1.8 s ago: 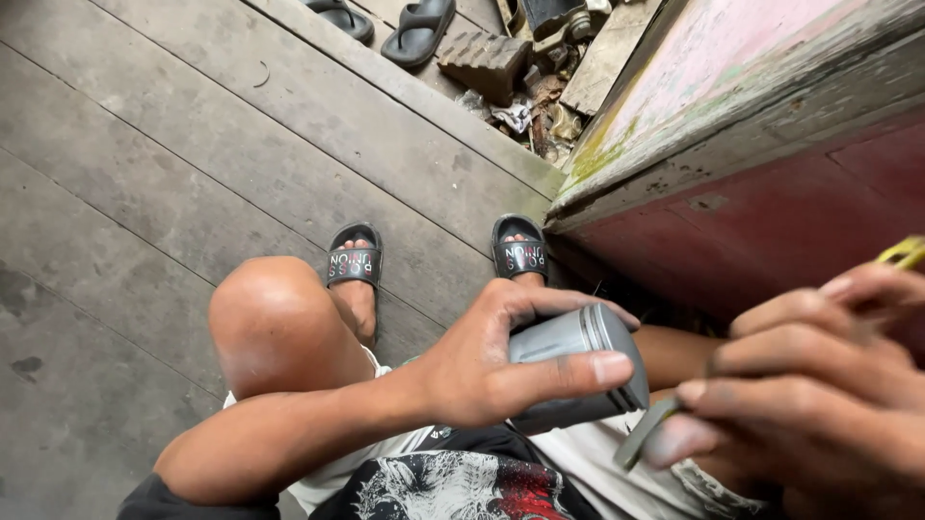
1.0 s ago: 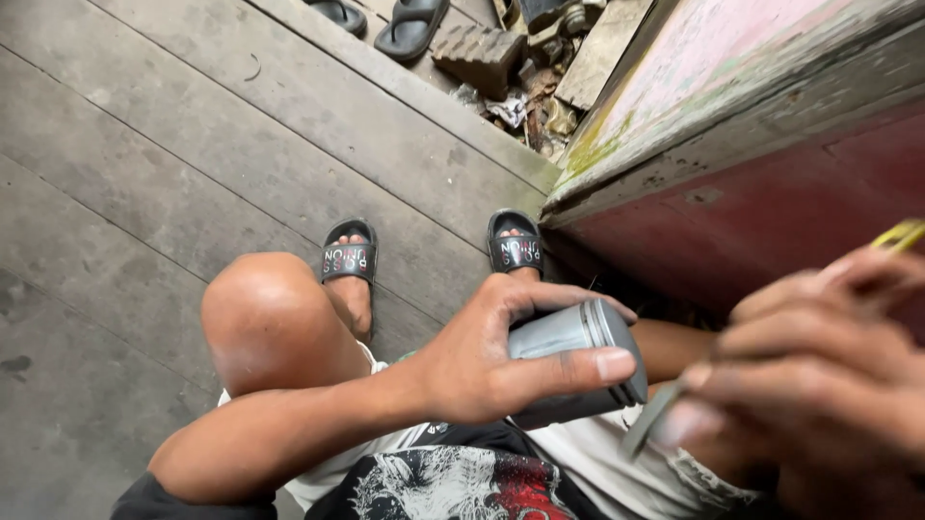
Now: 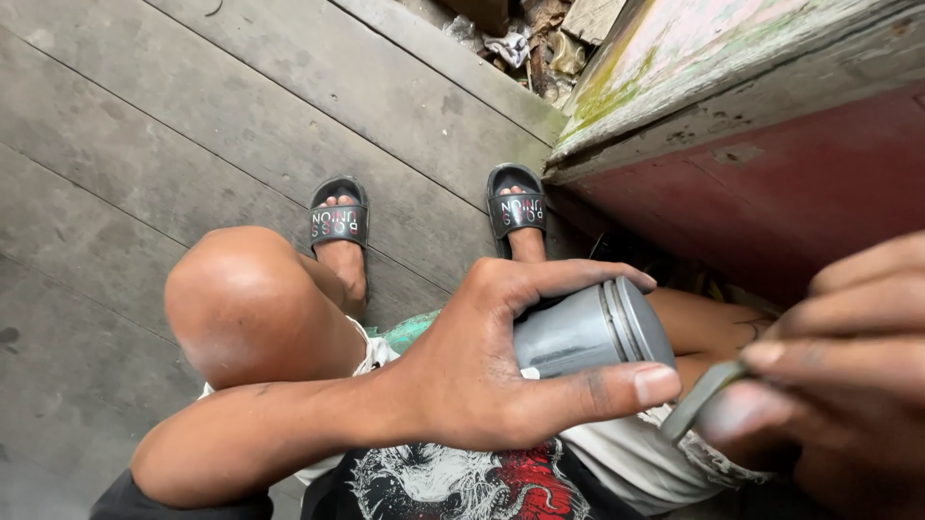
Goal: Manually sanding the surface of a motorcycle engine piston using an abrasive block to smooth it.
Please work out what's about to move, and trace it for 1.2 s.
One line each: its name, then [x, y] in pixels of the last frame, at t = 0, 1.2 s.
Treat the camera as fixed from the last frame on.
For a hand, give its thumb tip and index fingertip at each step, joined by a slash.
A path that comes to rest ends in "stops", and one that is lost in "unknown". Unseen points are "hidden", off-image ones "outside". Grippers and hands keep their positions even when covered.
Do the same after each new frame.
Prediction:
grey abrasive block with yellow handle: [701, 397] [673, 426]
left hand: [660, 384]/[655, 316] [657, 410]/[656, 334]
right hand: [709, 412]/[772, 353] [690, 433]/[721, 383]

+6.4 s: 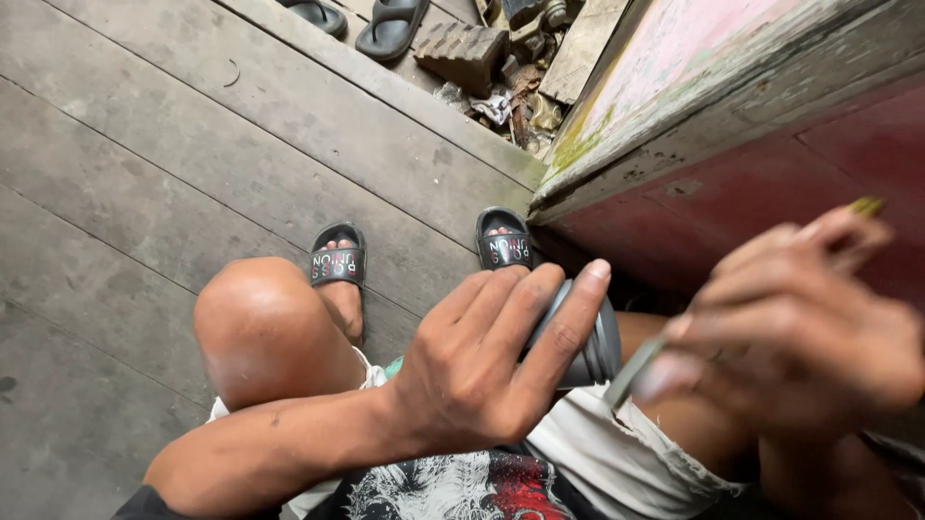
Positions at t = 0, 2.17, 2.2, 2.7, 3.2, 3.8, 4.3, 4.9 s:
grey metal piston: [590, 351] [568, 337] [567, 338] [568, 346] [568, 351] [570, 338] [567, 341] [579, 384]
grey abrasive block with yellow handle: [633, 373] [634, 351] [620, 376] [610, 401] [608, 402] [694, 307] [710, 235] [668, 271]
left hand: [571, 322]/[599, 266] [598, 370]/[585, 257] [599, 373]/[585, 259] [598, 386]/[588, 266] [595, 389]/[591, 271] [610, 376]/[584, 253] [617, 405]/[612, 274] [619, 458]/[644, 339]
right hand: [641, 376]/[680, 325] [655, 372]/[683, 311] [636, 386]/[669, 329] [673, 397]/[722, 298] [790, 265]/[854, 234] [707, 302]/[745, 266] [674, 411]/[669, 194] [651, 455]/[633, 225]

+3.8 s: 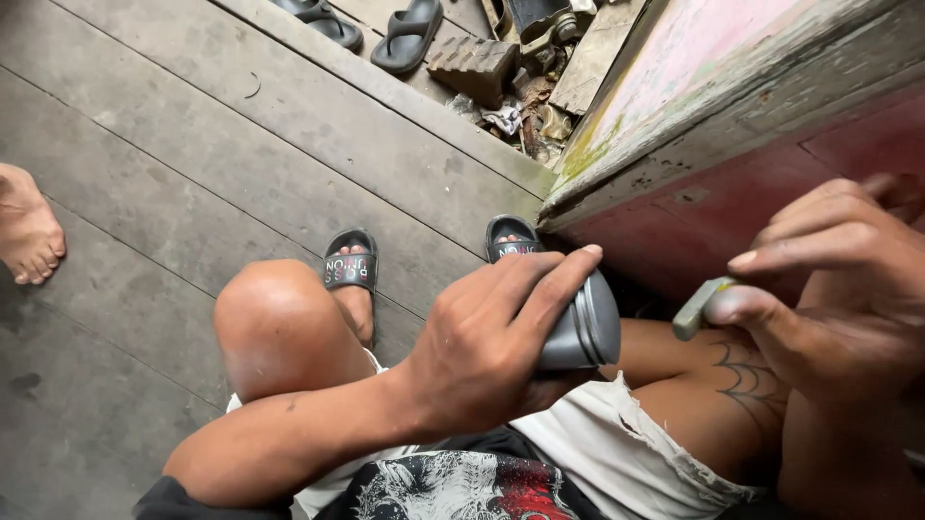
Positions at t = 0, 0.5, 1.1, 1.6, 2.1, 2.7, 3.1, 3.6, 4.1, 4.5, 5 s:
grey metal piston: [578, 332] [575, 335] [587, 377] [587, 373] [604, 382] [617, 388] [606, 366] [610, 389] [614, 402] [612, 398] [593, 310]
grey abrasive block with yellow handle: [699, 306] [714, 236] [674, 270] [655, 283] [652, 259] [765, 192] [798, 255] [727, 189] [733, 207] [773, 159] [827, 140]
left hand: [616, 369]/[593, 251] [624, 397]/[619, 271] [625, 449]/[650, 334] [609, 431]/[644, 309] [626, 389]/[644, 313] [595, 417]/[637, 304] [621, 405]/[627, 277] [632, 418]/[638, 305] [622, 431]/[644, 319] [616, 429]/[636, 314] [634, 371]/[608, 230]
right hand: [712, 301]/[749, 266] [679, 405]/[675, 197] [657, 448]/[640, 226] [631, 450]/[617, 240] [623, 433]/[615, 237] [699, 262]/[703, 200] [702, 301]/[690, 214] [686, 350]/[678, 178] [683, 410]/[713, 180] [689, 303]/[732, 151] [715, 281]/[846, 114]

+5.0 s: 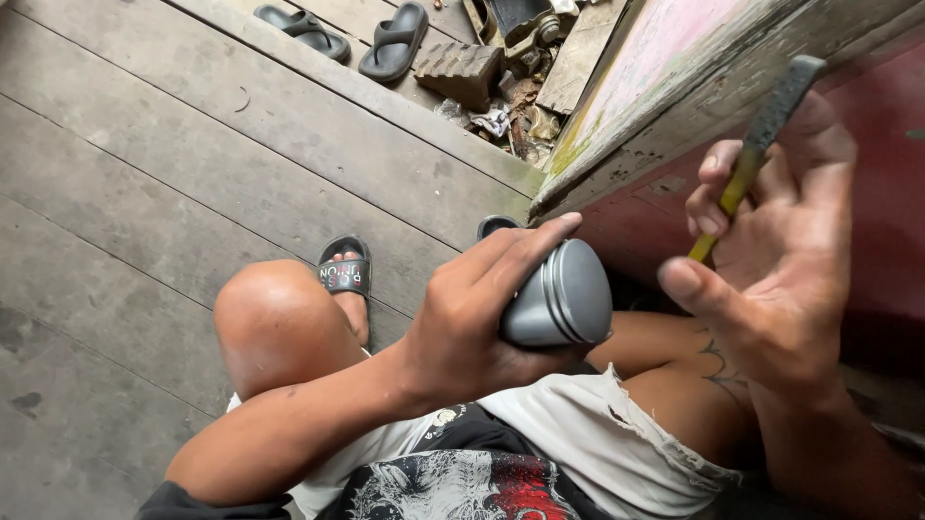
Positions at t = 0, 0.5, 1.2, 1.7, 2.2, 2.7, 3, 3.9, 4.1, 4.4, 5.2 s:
grey metal piston: [558, 299] [549, 274] [554, 298] [562, 324] [566, 326] [573, 327] [575, 327] [590, 342] stops
grey abrasive block with yellow handle: [769, 123] [703, 161] [642, 316] [625, 366] [642, 324] [656, 310] [654, 310] [644, 351] [609, 384] [619, 373] [628, 377]
left hand: [602, 357]/[568, 220] [592, 329]/[585, 231] [582, 354]/[583, 230] [587, 363]/[582, 243] [574, 358]/[587, 249] [559, 325]/[594, 258] [547, 309]/[594, 253] [564, 335]/[608, 277] [580, 340]/[605, 272] [599, 347]/[604, 270] [570, 341]/[611, 277]
right hand: [673, 264]/[789, 97] [726, 219]/[687, 177] [640, 349]/[652, 271] [660, 363]/[714, 267] [626, 360]/[678, 298] [643, 357]/[689, 290] [643, 353]/[699, 284] [641, 391]/[686, 299] [620, 414]/[646, 333] [619, 391]/[660, 328] [632, 404]/[652, 340]

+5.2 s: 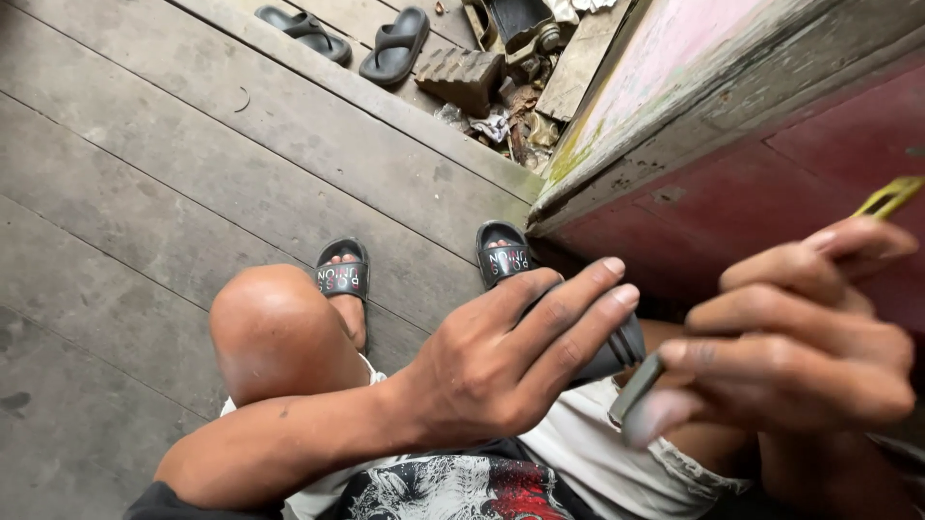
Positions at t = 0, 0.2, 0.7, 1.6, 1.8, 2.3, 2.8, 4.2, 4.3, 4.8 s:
grey metal piston: [604, 354] [606, 354] [605, 358] [588, 329] [587, 329] [593, 330] [592, 332] [594, 341] [605, 360] [606, 365]
grey abrasive block with yellow handle: [636, 387] [628, 392] [637, 388] [666, 334] [661, 349] [665, 347] [664, 350] [639, 408] [667, 351] [666, 363]
left hand: [584, 352]/[624, 289] [586, 351]/[625, 291] [582, 353]/[621, 295] [595, 356]/[632, 304] [590, 361]/[630, 306] [586, 355]/[630, 299] [581, 359]/[630, 305] [585, 374]/[633, 319] [580, 366]/[628, 315] [579, 367]/[624, 315]
right hand: [640, 414]/[659, 350] [650, 394]/[669, 336] [651, 394]/[697, 317] [692, 393]/[706, 296] [720, 412]/[690, 326] [699, 413]/[684, 326] [767, 420]/[703, 340] [642, 439]/[670, 363] [675, 415]/[694, 328] [650, 418]/[698, 343]

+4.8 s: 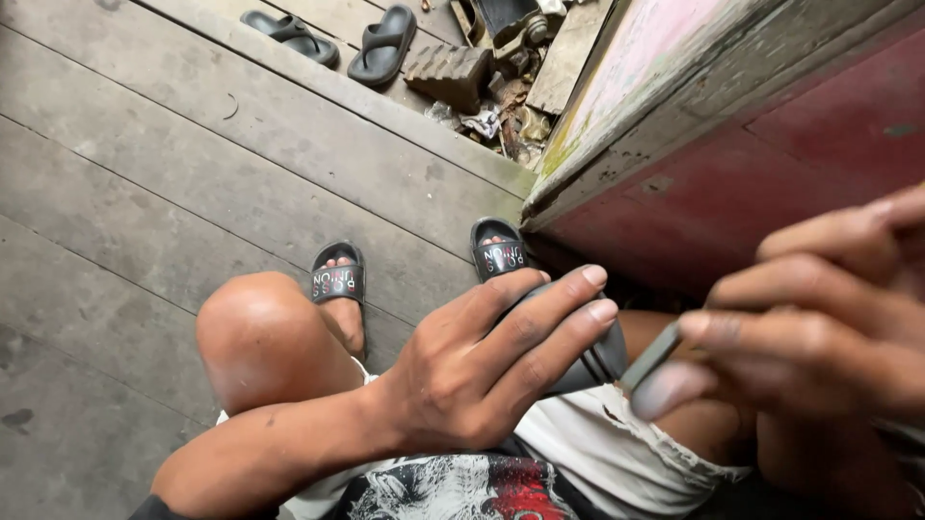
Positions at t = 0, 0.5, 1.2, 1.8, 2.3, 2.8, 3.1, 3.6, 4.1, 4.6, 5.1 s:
grey metal piston: [585, 361] [583, 365] [574, 363] [573, 359] [560, 356] [550, 354] [543, 343] [540, 342] [543, 349] stops
grey abrasive block with yellow handle: [650, 357] [643, 375] [654, 355] [617, 403] [620, 393] [622, 382] [647, 341] [635, 340] [652, 320] [633, 342] [625, 369]
left hand: [558, 364]/[602, 311] [551, 366]/[602, 310] [543, 358]/[594, 304] [541, 354]/[590, 293] [555, 393]/[583, 282] [568, 395]/[572, 273] [575, 398]/[560, 259] [575, 395]/[565, 259] [575, 429]/[564, 271] [578, 425]/[566, 271] [573, 432]/[566, 274]
right hand: [636, 412]/[680, 335] [627, 419]/[674, 330] [644, 415]/[680, 333] [613, 425]/[658, 357] [623, 426]/[667, 351] [629, 414]/[667, 337] [739, 396]/[699, 343] [681, 396]/[676, 320] [673, 365]/[693, 296] [630, 402]/[662, 319] [636, 400]/[667, 313]

